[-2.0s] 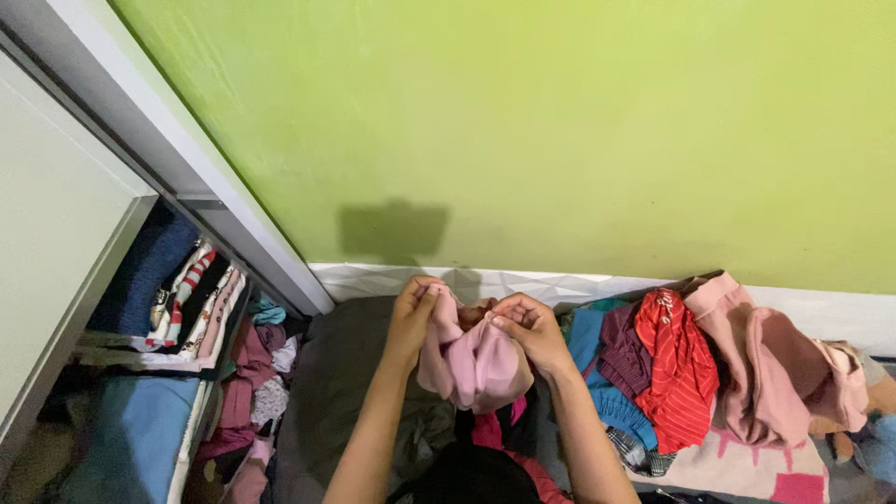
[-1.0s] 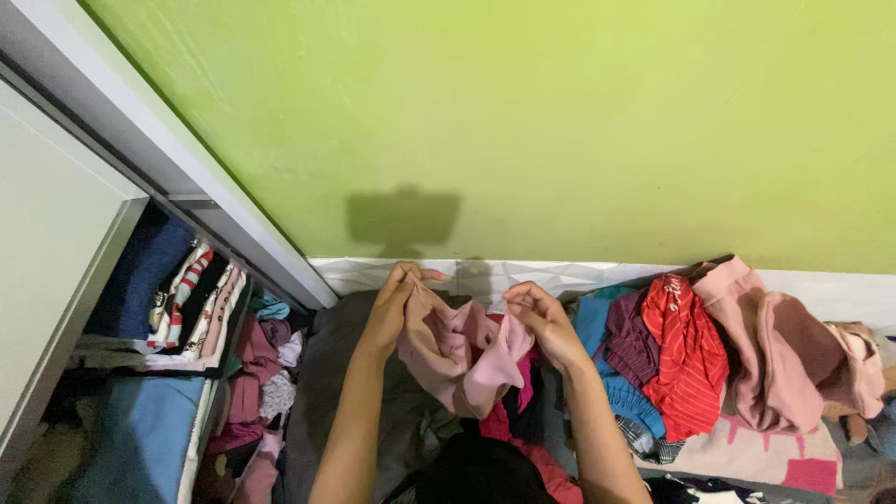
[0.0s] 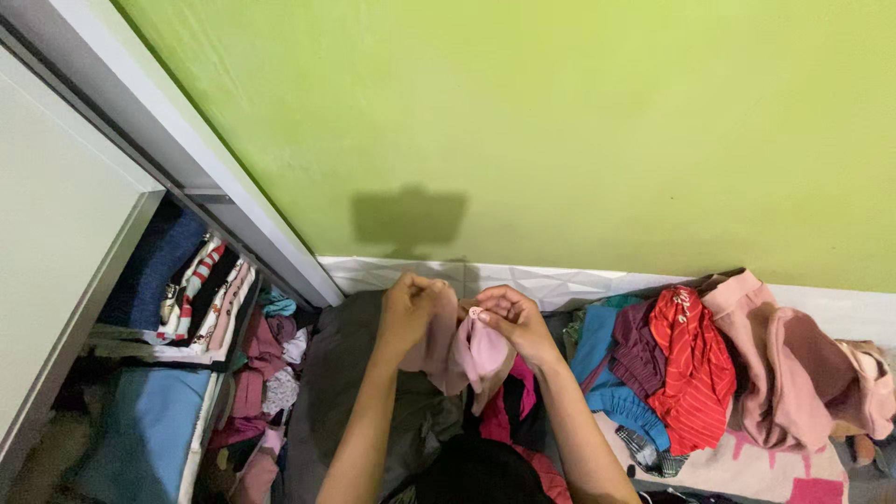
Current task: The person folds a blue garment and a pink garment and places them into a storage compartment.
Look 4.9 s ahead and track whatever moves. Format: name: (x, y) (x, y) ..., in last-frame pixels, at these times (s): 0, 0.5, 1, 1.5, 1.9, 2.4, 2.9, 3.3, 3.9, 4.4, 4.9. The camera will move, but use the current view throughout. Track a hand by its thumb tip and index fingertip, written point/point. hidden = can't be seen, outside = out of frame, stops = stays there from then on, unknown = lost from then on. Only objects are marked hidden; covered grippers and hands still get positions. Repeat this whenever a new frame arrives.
light pink garment: (463, 349) (475, 356) (475, 363) (476, 365) (480, 367) (486, 352) (493, 355) (484, 354) (468, 357) (468, 360) (471, 369)
left hand: (437, 284)/(437, 285) (464, 304)/(469, 297) (473, 317)/(473, 302) (465, 323)/(469, 314) (471, 320)/(473, 314) (455, 308)/(455, 295) (485, 315)/(474, 299) (470, 315)/(471, 317) (462, 307)/(465, 300) (456, 305)/(463, 305) (467, 315)/(468, 306)
right hand: (480, 316)/(479, 300) (483, 312)/(489, 299) (482, 316)/(473, 297) (484, 318)/(482, 310) (486, 316)/(491, 309) (503, 289)/(508, 290) (499, 289)/(500, 288) (507, 284)/(512, 282) (477, 315)/(478, 307) (484, 304)/(492, 311) (487, 311)/(484, 320)

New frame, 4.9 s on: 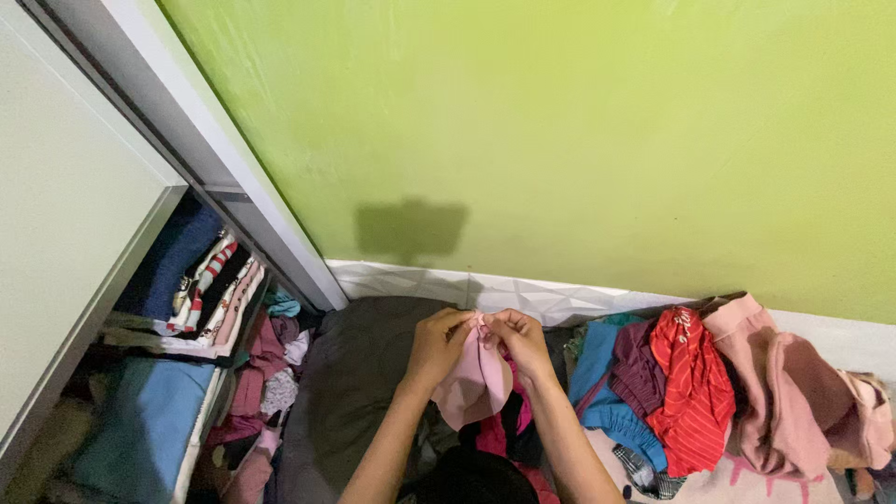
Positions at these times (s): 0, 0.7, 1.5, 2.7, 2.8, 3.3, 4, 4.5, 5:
left hand: (473, 321)/(473, 312) (479, 330)/(480, 317) (486, 337)/(481, 321) (484, 333)/(482, 321) (482, 329)/(481, 318) (482, 325)/(476, 319) (484, 321)/(483, 315) (462, 311)/(467, 309) (453, 301)/(457, 301)
right hand: (491, 319)/(488, 327) (493, 319)/(495, 332) (492, 323)/(495, 335) (497, 322)/(497, 322) (498, 323)/(497, 320) (493, 324)/(491, 320) (495, 312)/(496, 308) (474, 347)/(483, 338) (480, 342)/(484, 333)

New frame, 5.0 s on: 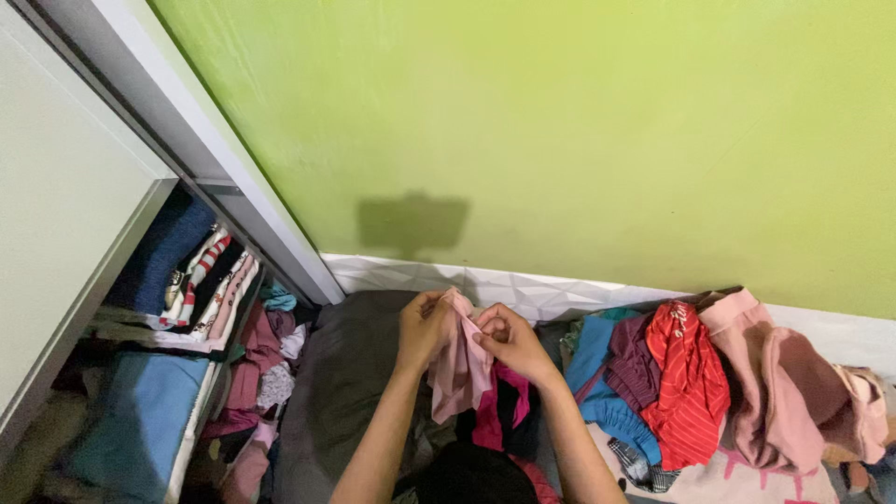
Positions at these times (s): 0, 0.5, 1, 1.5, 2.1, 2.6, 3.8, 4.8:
light pink garment: (459, 360) (458, 356) (461, 357) (486, 351) (479, 353) (485, 351) (485, 366) (496, 366)
left hand: (449, 297)/(453, 297) (451, 297)/(455, 294) (458, 301)/(462, 300) (480, 348)/(473, 313) (454, 325)/(461, 328) (456, 329)/(471, 314) (491, 339)/(488, 338) (502, 339)/(496, 349)
right hand: (476, 338)/(480, 329) (473, 334)/(471, 327) (499, 305)/(500, 307) (517, 293)/(517, 298) (535, 291)/(534, 296) (536, 292)/(536, 297) (515, 308)/(518, 315) (515, 306)/(516, 311)

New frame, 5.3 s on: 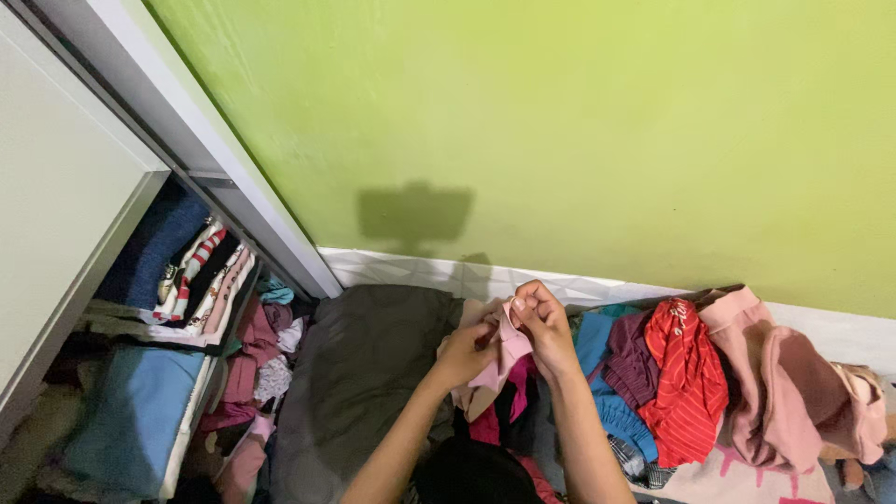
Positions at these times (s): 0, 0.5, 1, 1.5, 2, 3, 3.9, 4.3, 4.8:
light pink garment: (491, 358) (480, 355) (474, 356) (471, 367) (468, 374) (471, 369) (471, 357) (459, 356) (466, 366)
left hand: (496, 344)/(496, 338) (473, 325)/(470, 315) (468, 308)/(472, 316) (480, 323)/(481, 315) (485, 333)/(482, 317) (482, 323)/(482, 316) (466, 310)/(473, 309) (453, 304)/(460, 297) (455, 304)/(448, 299)
right hand: (516, 300)/(518, 306) (529, 296)/(530, 300) (499, 319)/(507, 324) (494, 322)/(496, 330) (493, 324)/(489, 328) (492, 323)/(497, 321) (495, 307)/(502, 311) (483, 323)/(492, 323) (504, 317)/(494, 302)

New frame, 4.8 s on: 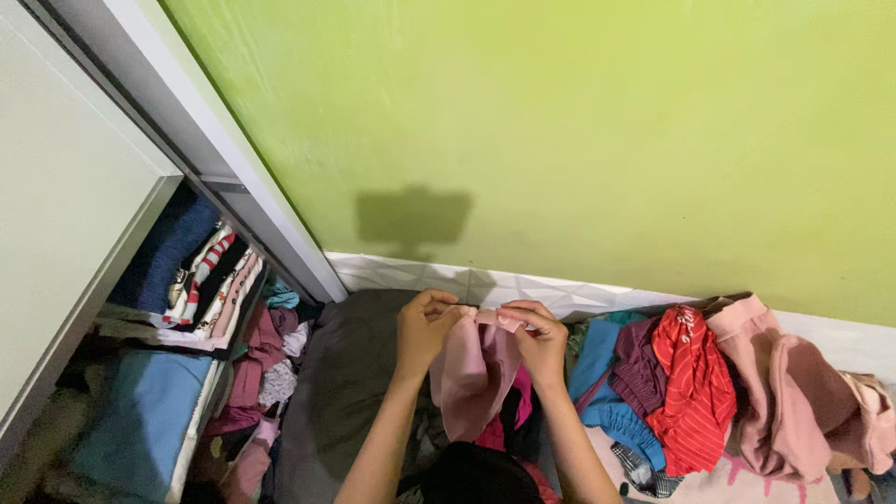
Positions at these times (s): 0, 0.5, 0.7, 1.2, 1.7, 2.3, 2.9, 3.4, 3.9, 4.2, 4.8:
light pink garment: (472, 371) (468, 376) (469, 377) (468, 381) (469, 385) (472, 381) (484, 385) (481, 383) (484, 369) (497, 358) (482, 352)
left hand: (462, 309)/(456, 303) (465, 309)/(462, 306) (470, 316)/(469, 307) (478, 336)/(474, 324) (479, 340)/(474, 326) (478, 338)/(476, 331) (493, 340)/(478, 339) (490, 338)/(480, 335) (482, 339)/(496, 319) (467, 316)/(465, 311) (469, 307)/(476, 299)
right hand: (512, 323)/(502, 307) (492, 329)/(483, 318) (492, 328)/(488, 320) (493, 336)/(487, 327) (493, 345)/(497, 340) (497, 343)/(501, 337) (496, 342)/(503, 335) (502, 330)/(505, 327) (526, 325)/(513, 317) (564, 326)/(557, 315) (543, 336)/(526, 331)

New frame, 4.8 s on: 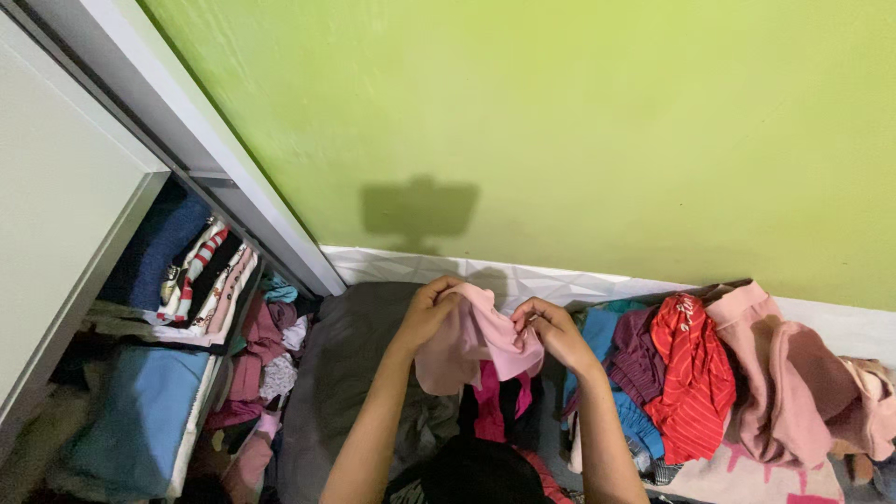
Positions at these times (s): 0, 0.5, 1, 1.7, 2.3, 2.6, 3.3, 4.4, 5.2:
light pink garment: (473, 343) (457, 365) (460, 346) (478, 356) (461, 338) (442, 364) (438, 360) (420, 333) (424, 340)
left hand: (458, 298)/(465, 290) (451, 300)/(458, 309) (434, 324)/(443, 332) (454, 340)/(456, 323) (400, 305)/(409, 301) (430, 308)/(435, 294) (415, 306)/(412, 294) (350, 279)/(342, 251) (335, 279)/(321, 281)
right hand: (533, 325)/(516, 320) (486, 351)/(480, 319) (505, 317)/(501, 310) (512, 323)/(514, 316) (514, 322)/(511, 316) (481, 347)/(478, 329) (483, 316)/(491, 314) (493, 332)/(498, 311) (498, 310)/(527, 305)

